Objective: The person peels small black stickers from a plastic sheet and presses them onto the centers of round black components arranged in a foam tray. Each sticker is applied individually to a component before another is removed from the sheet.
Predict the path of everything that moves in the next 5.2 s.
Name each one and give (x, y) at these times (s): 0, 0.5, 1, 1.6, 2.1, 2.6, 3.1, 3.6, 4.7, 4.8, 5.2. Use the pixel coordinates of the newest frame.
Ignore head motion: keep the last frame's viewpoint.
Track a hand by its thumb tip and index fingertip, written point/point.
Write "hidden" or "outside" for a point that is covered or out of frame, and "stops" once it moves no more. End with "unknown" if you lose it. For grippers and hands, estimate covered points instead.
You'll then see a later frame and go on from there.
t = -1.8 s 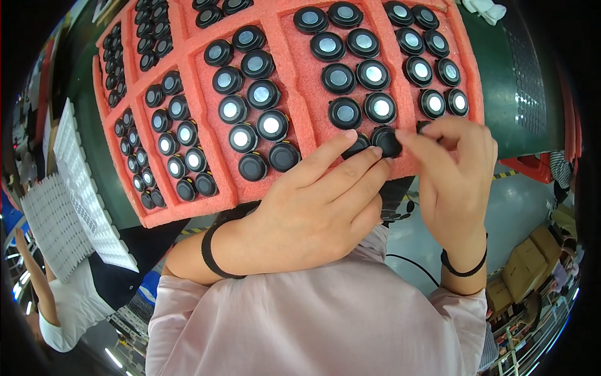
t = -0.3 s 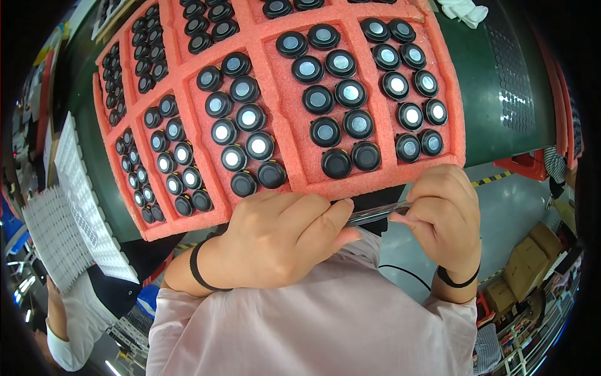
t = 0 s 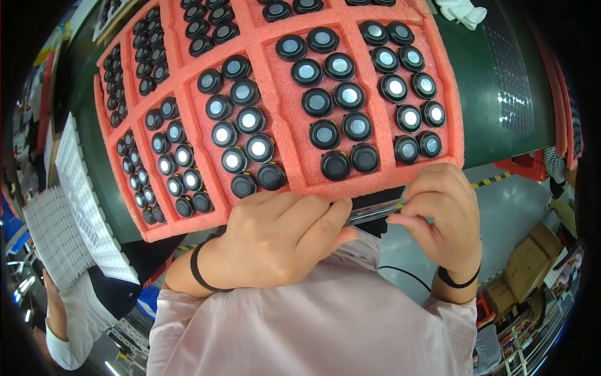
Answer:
clear plastic sheet of black stickers: (372, 212) (394, 235) (403, 223) (404, 221) (403, 218) (407, 215) (392, 223) (390, 260) hidden hidden hidden
small round black sticker: hidden (438, 158) (407, 148) stops
small round black sticker: hidden hidden hidden hidden hidden hidden hidden (396, 272) (441, 158) (435, 150) (433, 148)
left hand: (338, 234)/(339, 203) (369, 240)/(370, 210) (379, 228)/(373, 209) (377, 227)/(370, 209) (375, 224)/(370, 207) (374, 225)/(379, 200) (380, 241)/(380, 208) (389, 269)/(390, 248) (412, 235)/(417, 210) (412, 227)/(414, 204) (414, 221)/(405, 201)
right hand: (385, 224)/(410, 211) (433, 173)/(444, 162) (416, 150)/(422, 148) (413, 149)/(419, 147) (424, 150)/(423, 143) (429, 180)/(430, 154) (405, 232)/(423, 202) (391, 264)/(409, 259) (446, 159)/(454, 157) (441, 154)/(448, 152) (436, 153)/(444, 151)

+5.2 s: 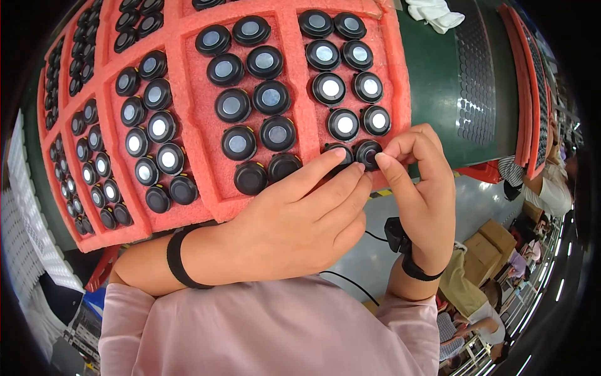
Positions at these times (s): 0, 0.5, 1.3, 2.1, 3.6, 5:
clear plastic sheet of black stickers: hidden hidden (304, 261) (127, 269) (103, 262) (111, 243)
small round black sticker: hidden hidden hidden hidden (69, 224) (83, 195)
left hand: (348, 232)/(338, 212) (348, 232)/(338, 208) (286, 284)/(280, 250) (145, 282)/(113, 254) (113, 276)/(97, 250) (122, 249)/(106, 235)
right hand: (377, 160)/(387, 159) (375, 157)/(387, 158) (303, 268)/(314, 234) (136, 273)/(113, 256) (86, 213)/(74, 209) (95, 175)/(88, 174)

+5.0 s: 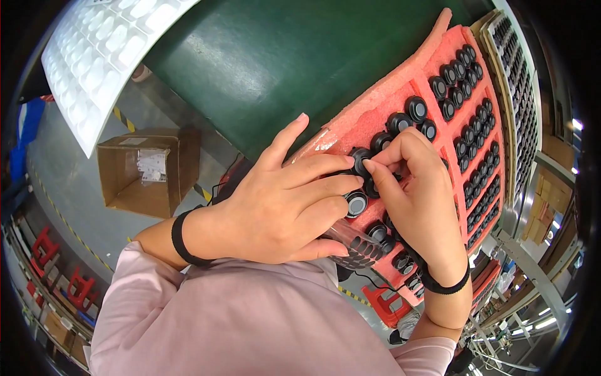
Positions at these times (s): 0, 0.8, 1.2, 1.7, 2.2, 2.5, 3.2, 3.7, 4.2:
clear plastic sheet of black stickers: (355, 247) (370, 262) (360, 261) (359, 259) (367, 274) (365, 268) (367, 267) (365, 280) (363, 276)
small round black sticker: hidden hidden hidden (361, 265) (383, 188) (377, 184) (373, 183) (363, 171) (363, 171)
left hand: (337, 249)/(323, 212) (334, 274)/(349, 235) (340, 260)/(346, 245) (334, 273)/(344, 240) (336, 271)/(342, 243) (340, 245)/(335, 234) (338, 242)/(332, 232) (336, 278)/(336, 249) (342, 284)/(343, 260)
right hand: (375, 164)/(385, 165) (358, 278)/(374, 249) (369, 266)/(376, 260) (369, 266)/(376, 260) (388, 195)/(397, 189) (387, 187)/(393, 185) (386, 185)/(396, 186) (374, 274)/(390, 264) (356, 285)/(380, 279)

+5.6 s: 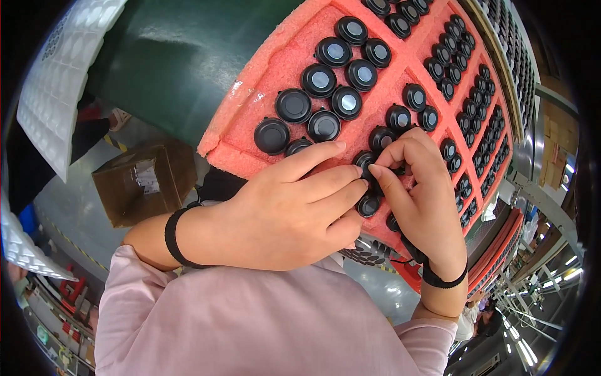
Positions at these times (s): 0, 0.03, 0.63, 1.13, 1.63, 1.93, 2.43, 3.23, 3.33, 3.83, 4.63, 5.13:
clear plastic sheet of black stickers: (366, 252) (366, 252) (369, 250) (375, 249) (374, 249) (371, 247) (366, 259) (372, 258) (373, 259) (379, 260) (382, 255) (387, 269)
small round black sticker: hidden hidden hidden hidden hidden (380, 257) (394, 190) (384, 182) stops
small round black sticker: hidden hidden hidden hidden hidden hidden hidden hidden hidden hidden (393, 262) (417, 210)
left hand: (333, 240)/(325, 218) (332, 240)/(325, 218) (342, 253)/(339, 222) (348, 259)/(354, 237) (351, 257)/(343, 242) (345, 255)/(340, 236) (341, 254)/(343, 231) (341, 251)/(343, 229) (342, 252)/(343, 229) (348, 262)/(349, 236) (356, 258)/(359, 240) (356, 267)/(369, 244)
right hand: (380, 171)/(387, 166) (379, 171)/(388, 166) (385, 238)/(399, 226) (368, 258)/(385, 248) (368, 255)/(390, 252) (379, 257)/(391, 255) (396, 195)/(403, 190) (393, 184)/(399, 181) (398, 182)/(404, 180) (383, 261)/(400, 248) (388, 261)/(400, 264) (414, 209)/(422, 208)

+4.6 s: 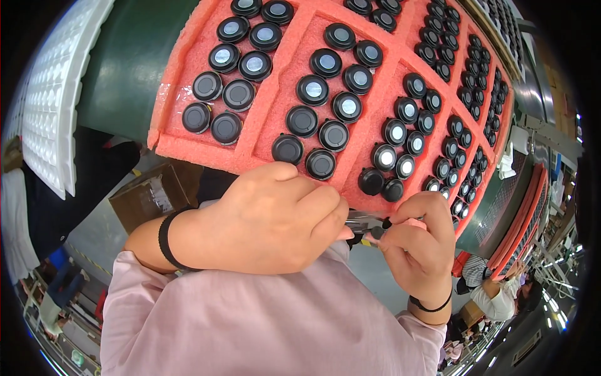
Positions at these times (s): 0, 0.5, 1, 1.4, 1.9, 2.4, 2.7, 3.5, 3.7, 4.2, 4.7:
clear plastic sheet of black stickers: (362, 226) (378, 244) (378, 237) (380, 236) (386, 240) (387, 233) (388, 229) (391, 242) (392, 242) (392, 242) (386, 254)
small round black sticker: (376, 233) (393, 164) (386, 158) stops
small round black sticker: hidden hidden hidden hidden hidden (398, 240) (427, 229) (406, 166) stops
left hand: (331, 233)/(328, 211) (340, 245)/(348, 216) (351, 225)/(347, 208) (352, 229)/(349, 208) (351, 241)/(348, 217) (352, 239)/(351, 220) (352, 236)/(354, 212) (369, 230)/(369, 211) (370, 231)/(370, 210) (371, 230)/(370, 209) (346, 251)/(357, 226)
right hand: (378, 235)/(390, 235) (398, 168)/(407, 165) (397, 164)/(403, 160) (400, 162)/(406, 157) (393, 245)/(407, 228) (387, 249)/(412, 238) (407, 231)/(430, 220) (412, 169)/(417, 166) (411, 168)/(416, 165) (413, 168)/(418, 162) (390, 250)/(401, 231)

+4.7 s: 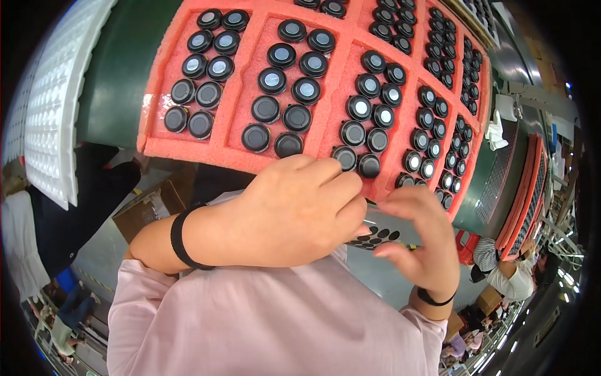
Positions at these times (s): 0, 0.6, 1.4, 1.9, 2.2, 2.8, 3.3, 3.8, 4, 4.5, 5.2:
clear plastic sheet of black stickers: (374, 234) (368, 256) (396, 226) hidden hidden hidden (403, 231) (406, 231) (413, 226) hidden hidden
small round black sticker: hidden hidden (420, 239) (413, 165) (411, 164) (412, 159) stops
small round black sticker: hidden hidden hidden hidden hidden hidden hidden (413, 238) (437, 210) (422, 173) (421, 171)
left hand: (332, 236)/(338, 208) (351, 255)/(368, 236) (373, 237)/(388, 211) (371, 230)/(379, 209) (369, 227)/(370, 211) (372, 234)/(371, 212) (385, 242)/(389, 223) (384, 244)/(385, 224) (391, 245)/(394, 221) (393, 232)/(396, 213) (390, 236)/(396, 213)
right hand: (378, 230)/(385, 208) (378, 258)/(400, 244) (408, 239)/(423, 235) (416, 171)/(422, 169) (415, 171)/(423, 169) (424, 173)/(432, 171) (396, 242)/(412, 229) (404, 242)/(422, 236) (428, 212)/(442, 209) (428, 178)/(435, 176) (427, 177)/(433, 176)

